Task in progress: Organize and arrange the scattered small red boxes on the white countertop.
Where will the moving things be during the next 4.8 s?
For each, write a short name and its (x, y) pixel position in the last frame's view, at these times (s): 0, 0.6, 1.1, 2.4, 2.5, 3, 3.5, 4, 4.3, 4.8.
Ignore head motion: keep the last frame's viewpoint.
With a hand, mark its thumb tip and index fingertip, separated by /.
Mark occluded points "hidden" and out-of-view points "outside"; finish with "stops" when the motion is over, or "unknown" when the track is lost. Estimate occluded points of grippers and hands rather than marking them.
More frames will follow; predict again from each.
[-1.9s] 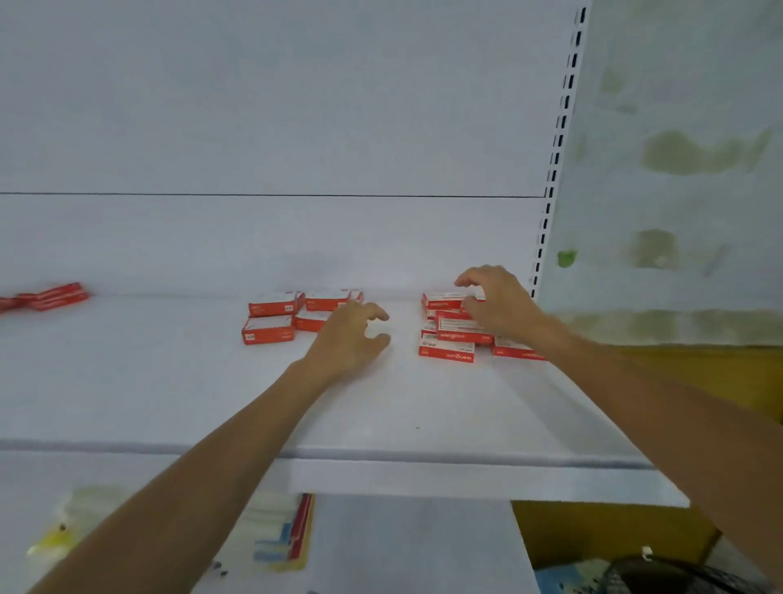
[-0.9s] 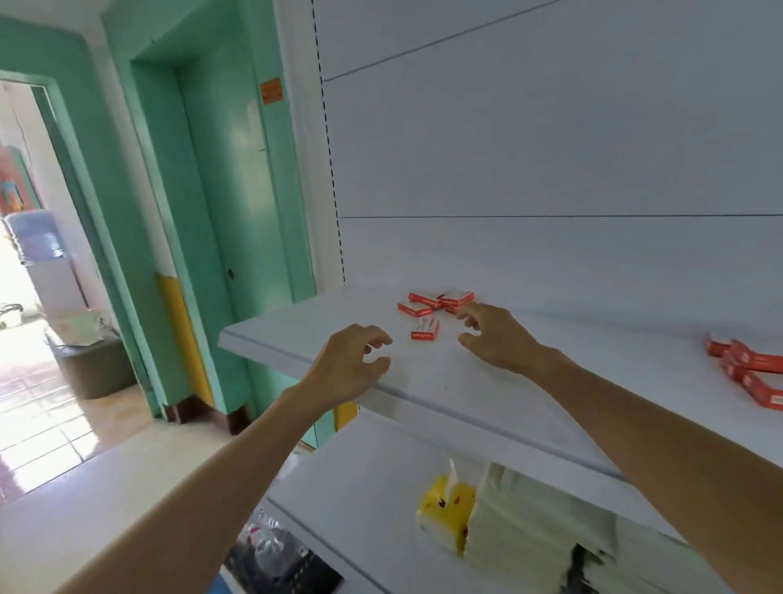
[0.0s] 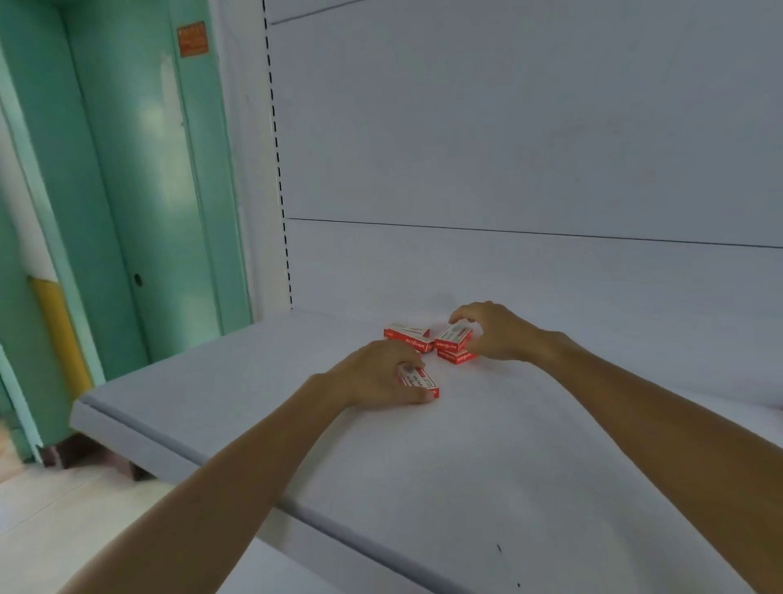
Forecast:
small red staple box: (420, 382) (403, 384) (477, 411) hidden hidden outside outside hidden hidden hidden
small red staple box: (454, 338) (457, 349) (599, 405) hidden hidden outside outside hidden hidden hidden
left hand: (437, 393)/(425, 364) (398, 395)/(404, 372) (474, 428)/(481, 400) unknown
right hand: (466, 343)/(451, 319) (432, 359)/(451, 339) (551, 410)/(577, 392) unknown

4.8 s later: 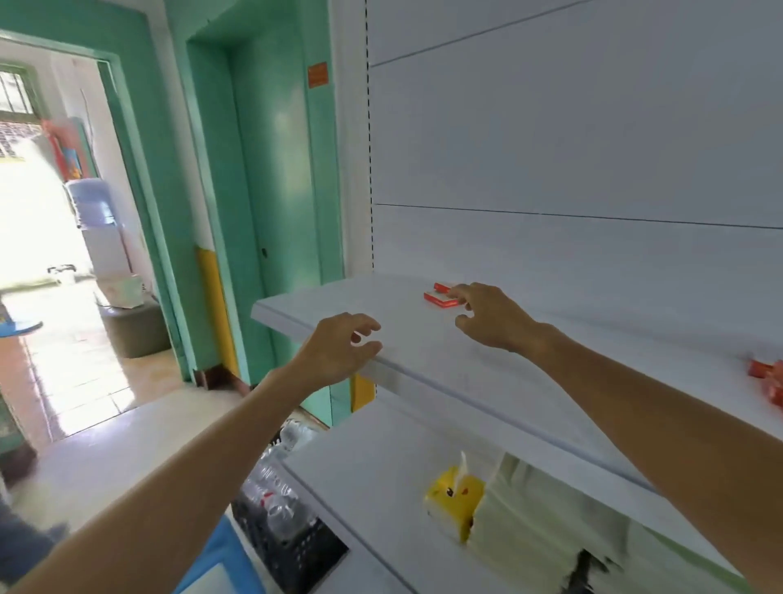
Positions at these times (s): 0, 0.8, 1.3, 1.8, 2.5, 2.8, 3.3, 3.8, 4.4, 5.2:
small red staple box: (440, 300) (440, 300) (445, 304) (429, 311) (509, 342) (709, 420) outside outside outside hidden
small red staple box: (490, 303) (490, 303) (483, 305) (480, 312) (609, 353) outside hidden outside outside hidden
left hand: (379, 340)/(381, 326) (421, 289)/(428, 285) (434, 303)/(445, 292) (421, 308)/(424, 298) (498, 344)/(508, 334) (694, 427)/(702, 412) outside outside outside outside
right hand: (458, 316)/(448, 286) (491, 292)/(484, 272) (464, 299)/(480, 294) (458, 309)/(478, 308) (569, 345)/(596, 333) outside unknown

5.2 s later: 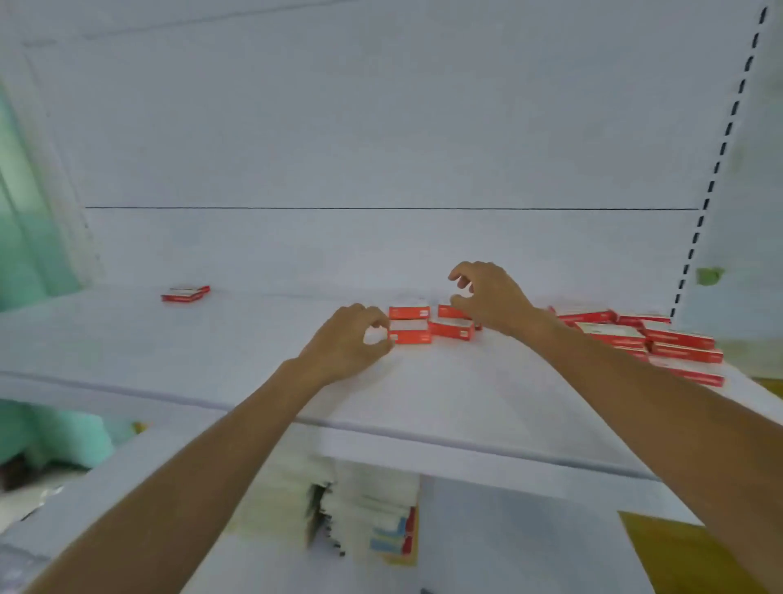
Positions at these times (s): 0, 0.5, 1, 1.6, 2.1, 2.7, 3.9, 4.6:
small red staple box: (182, 295) (182, 295) (182, 295) (178, 302) (174, 306) (127, 321) (504, 408) (618, 383)
small red staple box: (192, 289) (192, 289) (192, 289) (194, 295) (191, 297) (189, 312) (645, 427) (683, 380)
left hand: (391, 339)/(387, 327) (109, 357)/(116, 369) (97, 321)/(102, 324) (151, 299)/(164, 288) (153, 302)/(157, 297) (90, 324)/(93, 309) (478, 414)/(487, 387) (616, 387)/(603, 360)
right hand: (451, 295)/(451, 277) (205, 330)/(208, 311) (186, 306)/(191, 294) (179, 293)/(170, 286) (180, 290)/(169, 291) (157, 307)/(172, 303) (611, 417)/(618, 402) (659, 383)/(658, 372)

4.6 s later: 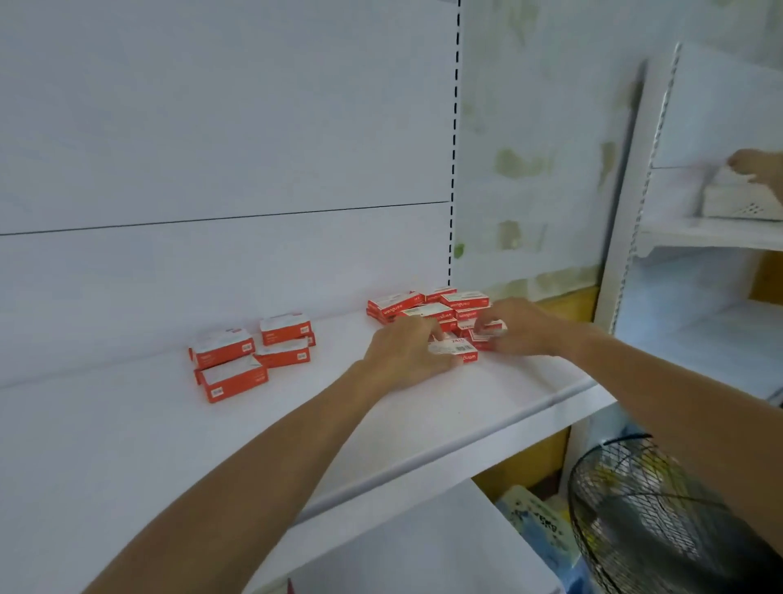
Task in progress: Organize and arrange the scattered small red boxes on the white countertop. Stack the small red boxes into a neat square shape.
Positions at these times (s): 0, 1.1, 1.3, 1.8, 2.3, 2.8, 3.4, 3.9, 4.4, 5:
red and white paper clip box: hidden (222, 330) (222, 330) (222, 330) (222, 345) (209, 327) (205, 336) stops
red and white paper clip box: hidden hidden (239, 316) (239, 316) (239, 316) (239, 316) (239, 316) (247, 322) (211, 294) (235, 300)
red and white paper clip box: (285, 328) (275, 331) (279, 337) (277, 355) stops
red and white paper clip box: (223, 347) (231, 343) (231, 347) (218, 373) (208, 372) (217, 374) stops
left hand: (463, 355)/(443, 335) (228, 338)/(230, 336) (231, 343)/(240, 338) (205, 347)/(216, 349) (208, 356)/(222, 349) (213, 352)/(201, 328) (213, 359)/(212, 350) (206, 361)/(223, 348) (209, 354)/(210, 316) (223, 367)/(221, 337)
right hand: (481, 340)/(475, 332) (263, 323)/(260, 335) (267, 330)/(259, 337) (249, 321)/(252, 323) (229, 355)/(239, 333) (220, 340)/(217, 314) (221, 345)/(223, 329) (267, 334)/(300, 331) (236, 326)/(239, 289) (256, 323)/(258, 289)

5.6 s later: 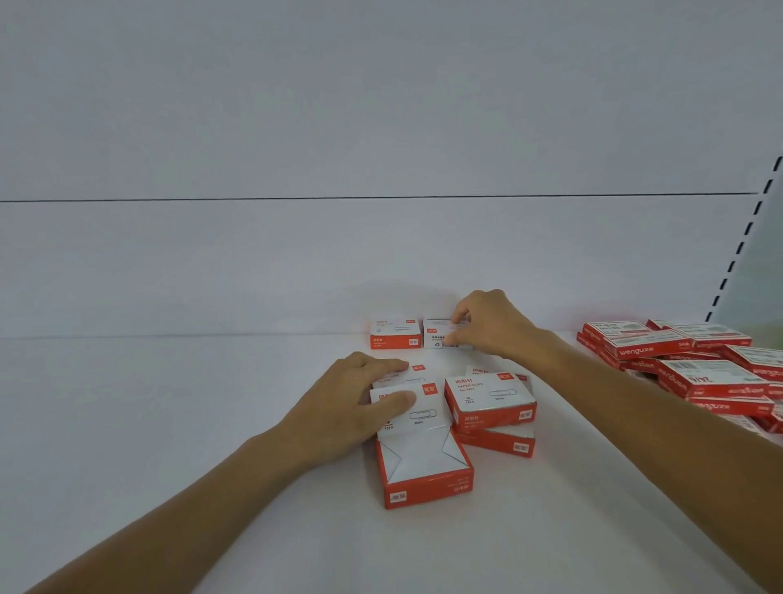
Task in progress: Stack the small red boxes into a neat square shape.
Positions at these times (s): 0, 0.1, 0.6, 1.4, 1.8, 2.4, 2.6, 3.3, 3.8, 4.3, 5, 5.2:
red and white paper clip box: (444, 333) (443, 332) (443, 333) (451, 349) (446, 338) (447, 331) stops
red and white paper clip box: (407, 372) (407, 372) (407, 372) (407, 372) (407, 372) (401, 371) (403, 374) (399, 303) (404, 362) (398, 351) stops
left hand: (411, 384)/(412, 350) (411, 384)/(412, 350) (412, 383)/(412, 352) (411, 384)/(411, 350) (411, 383)/(411, 351) (394, 356)/(402, 346) (381, 351)/(382, 345) (390, 359)/(382, 314) (376, 373)/(376, 348) (400, 396)/(394, 394) (456, 402)/(437, 370) (445, 388)/(434, 359)
right hand: (442, 338)/(452, 320) (441, 337)/(452, 320) (443, 339)/(459, 327) (459, 360)/(460, 335) (430, 352)/(461, 331) (427, 330)/(423, 328) (418, 340)/(399, 349) (408, 322)/(409, 257) (408, 364)/(413, 346) (403, 357)/(408, 343) (462, 381)/(458, 359) (465, 386)/(462, 341)

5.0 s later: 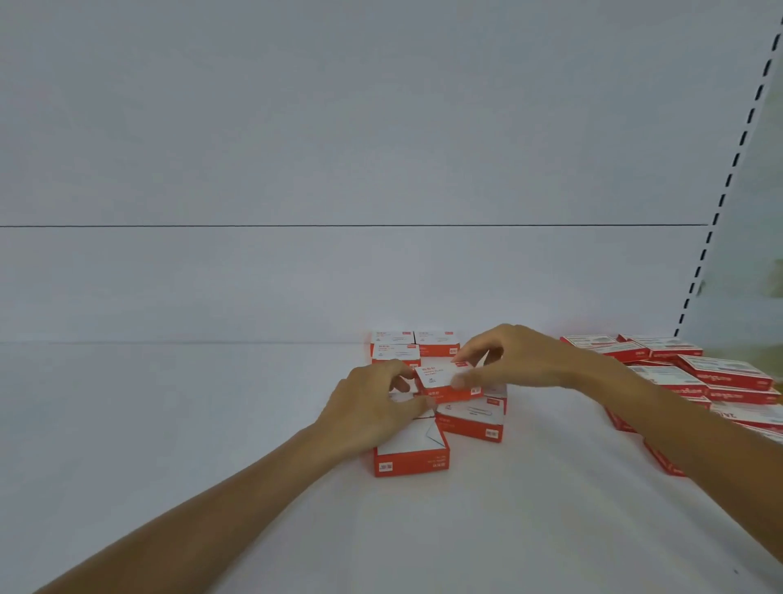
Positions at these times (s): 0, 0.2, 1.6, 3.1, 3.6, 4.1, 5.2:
red and white paper clip box: (448, 381) (451, 376) (443, 356) (445, 358) (445, 358) (445, 358) hidden
red and white paper clip box: (492, 389) (492, 389) (492, 389) (463, 391) (440, 384) (404, 336) (392, 375)
left hand: (439, 396)/(425, 371) (431, 383)/(423, 361) (393, 372)/(390, 356) (467, 420)/(450, 392) (439, 414)/(429, 379) (388, 401)/(383, 340) (397, 411)/(389, 380)
right hand: (444, 378)/(444, 362) (448, 383)/(448, 347) (444, 357)/(454, 341) (459, 393)/(464, 381) (444, 391)/(444, 361) (409, 347)/(416, 295) (393, 384)/(404, 363)

